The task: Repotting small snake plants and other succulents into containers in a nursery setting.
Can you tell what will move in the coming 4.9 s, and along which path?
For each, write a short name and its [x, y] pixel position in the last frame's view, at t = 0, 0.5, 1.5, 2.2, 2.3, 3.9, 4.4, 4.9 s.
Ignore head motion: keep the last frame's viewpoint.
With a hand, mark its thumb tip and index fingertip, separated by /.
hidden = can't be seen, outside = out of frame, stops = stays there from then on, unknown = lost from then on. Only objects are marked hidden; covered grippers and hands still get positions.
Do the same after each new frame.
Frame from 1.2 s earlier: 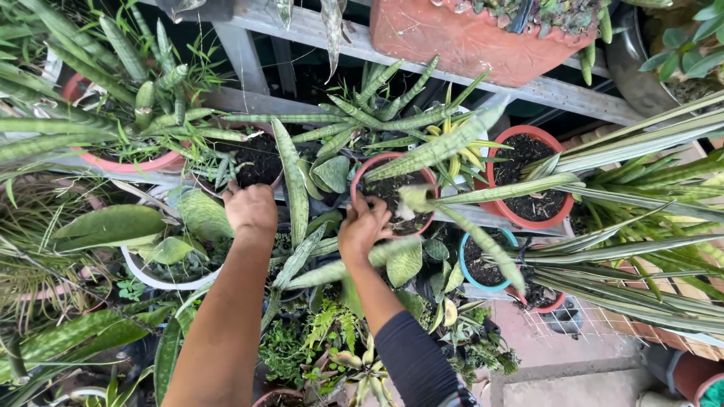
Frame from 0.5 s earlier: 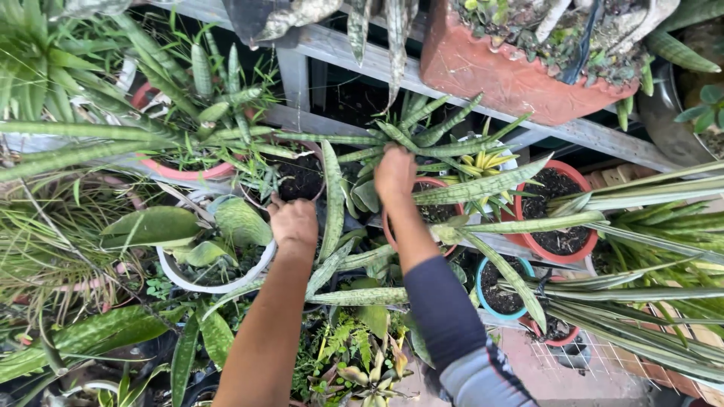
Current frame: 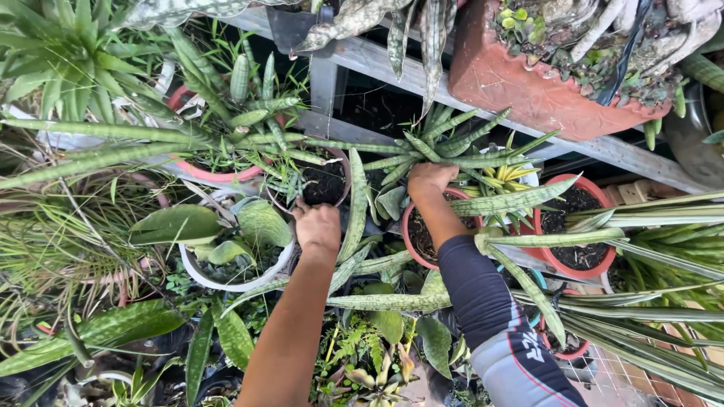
left hand: [325, 218]/[323, 214] [324, 220]/[322, 213] [326, 219]/[321, 208] [325, 218]/[320, 209] [327, 221]/[322, 211] outside outside [321, 229]/[322, 210]

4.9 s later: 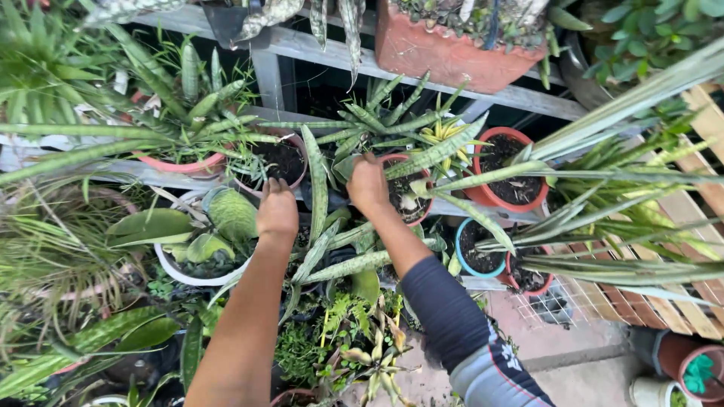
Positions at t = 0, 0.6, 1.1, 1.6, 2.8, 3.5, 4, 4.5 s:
left hand: [283, 197]/[280, 180] [287, 197]/[289, 199] stops
right hand: [356, 172]/[355, 167] [361, 154]/[360, 147] [366, 152]/[368, 150] [392, 87]/[392, 93] [377, 109]/[375, 104] [365, 101]/[361, 99] [354, 102]/[352, 102] [351, 94]/[352, 95]

